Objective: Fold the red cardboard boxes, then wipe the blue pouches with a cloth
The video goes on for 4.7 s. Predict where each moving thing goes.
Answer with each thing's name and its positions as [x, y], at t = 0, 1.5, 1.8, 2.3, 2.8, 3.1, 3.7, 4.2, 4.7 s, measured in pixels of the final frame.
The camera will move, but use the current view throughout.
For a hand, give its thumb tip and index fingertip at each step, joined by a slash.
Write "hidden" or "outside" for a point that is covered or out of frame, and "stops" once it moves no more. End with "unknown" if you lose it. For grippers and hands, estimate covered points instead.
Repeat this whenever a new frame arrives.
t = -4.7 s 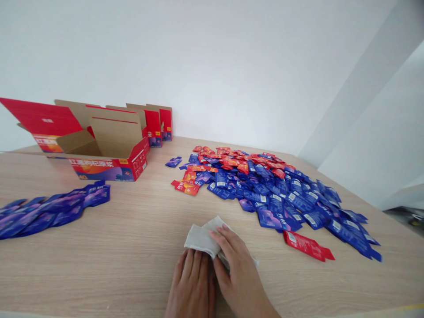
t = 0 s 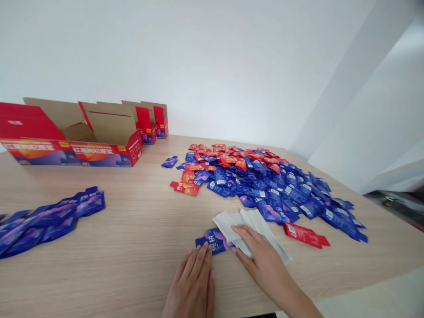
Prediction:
white cloth: [250, 229] [259, 231] [231, 233] [221, 232] [238, 234] [251, 225] [231, 225] [230, 234] [226, 233]
blue pouch: [216, 240] [220, 238] hidden hidden hidden [216, 237] [201, 239] hidden hidden
left hand: [209, 274]/[212, 250] [209, 279]/[214, 251] [206, 280]/[213, 254] [207, 279]/[212, 257] [209, 275]/[212, 252] [209, 275]/[211, 248] [208, 276]/[212, 255] [206, 278]/[211, 250] [204, 280]/[211, 250]
right hand: [238, 247]/[231, 228] [252, 242]/[239, 221] [225, 255]/[206, 234] [220, 250]/[201, 231] [225, 248]/[208, 229] [248, 242]/[240, 221] [237, 252]/[217, 230] [229, 260]/[206, 234] [222, 260]/[200, 235]

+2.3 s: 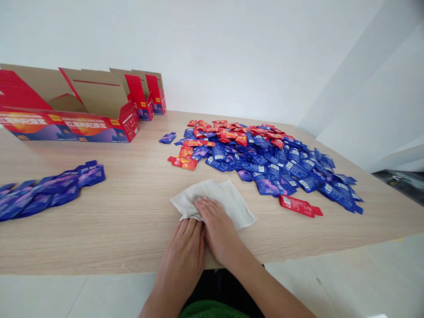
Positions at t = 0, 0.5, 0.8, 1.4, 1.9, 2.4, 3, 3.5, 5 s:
white cloth: [215, 201] [232, 203] [246, 196] [226, 196] [224, 204] [220, 203] [227, 198] [226, 201] [228, 191]
blue pouch: hidden hidden [210, 205] [197, 207] hidden hidden [199, 208] [194, 209] [210, 203]
left hand: [201, 238]/[207, 222] [202, 235]/[207, 218] [202, 236]/[205, 214] [202, 236]/[206, 220] [200, 238]/[205, 216] stops
right hand: [214, 217]/[197, 200] [219, 215]/[203, 198] [242, 211]/[236, 193] [230, 219]/[212, 200] [223, 225]/[201, 203] [215, 225]/[195, 203] [223, 221]/[202, 200] [218, 220]/[201, 198] [239, 203]/[233, 179]

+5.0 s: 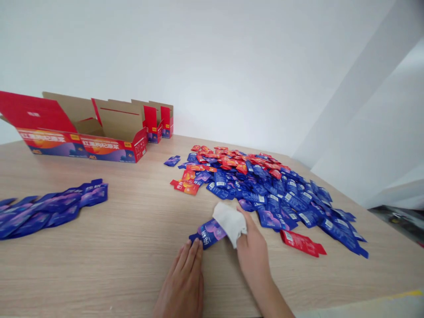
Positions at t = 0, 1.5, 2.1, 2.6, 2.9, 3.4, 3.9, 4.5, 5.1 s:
white cloth: [230, 221] [236, 228] [246, 226] [253, 230] [252, 232] [254, 230] [264, 230] [229, 248] [243, 243]
blue pouch: [211, 233] [206, 237] [213, 235] [216, 234] [216, 227] [219, 222] [217, 243] [215, 252] [212, 262]
left hand: [193, 276]/[205, 247] [196, 276]/[204, 249] [196, 274]/[203, 244] [197, 258]/[204, 237] [203, 241]/[204, 233] [214, 236]/[211, 227] [203, 230]/[208, 234] [199, 290]/[206, 262] [203, 304]/[212, 269]
right hand: [241, 236]/[235, 208] [233, 252]/[217, 226] [238, 249]/[225, 220] [246, 244]/[237, 222] [249, 238]/[243, 220] [254, 233]/[249, 217] [265, 229]/[258, 212] [240, 299]/[214, 252] [246, 274]/[231, 243]

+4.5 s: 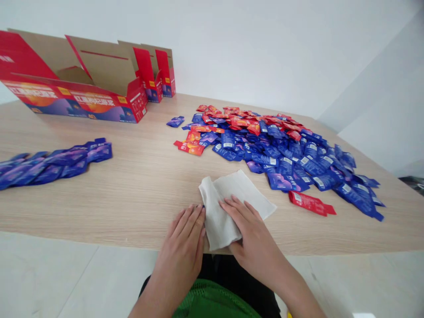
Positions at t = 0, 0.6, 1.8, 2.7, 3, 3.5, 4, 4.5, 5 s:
white cloth: [232, 203] [247, 200] [268, 203] [251, 209] [234, 216] [232, 211] [231, 213] [237, 210] [238, 212]
blue pouch: [218, 205] [215, 213] [225, 211] [214, 212] hidden hidden hidden hidden hidden
left hand: [202, 233]/[208, 213] [206, 243]/[214, 219] [202, 243]/[215, 219] stops
right hand: [239, 242]/[217, 206] [248, 224]/[234, 200] [255, 221]/[248, 198] [249, 234]/[237, 204] [222, 237]/[212, 208] [221, 233]/[212, 206] [219, 233]/[211, 206] [225, 229]/[215, 203] [224, 232]/[217, 206]

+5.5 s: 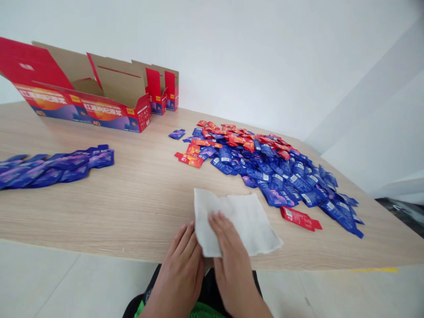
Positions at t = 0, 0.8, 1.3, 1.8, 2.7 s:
white cloth: [235, 223] [256, 212] [257, 213] [256, 213] [262, 210]
right hand: [222, 244]/[217, 217] [250, 233]/[242, 211] [249, 233]/[242, 211] [249, 231]/[243, 209] [251, 223]/[246, 205]

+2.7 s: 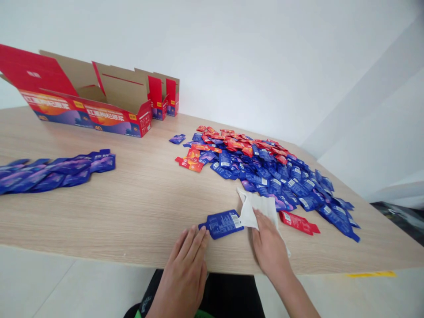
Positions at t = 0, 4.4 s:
white cloth: [261, 215] [256, 226]
left hand: [200, 260]/[211, 234] [201, 217]/[199, 211]
right hand: [251, 228]/[246, 209] [342, 213]/[332, 218]

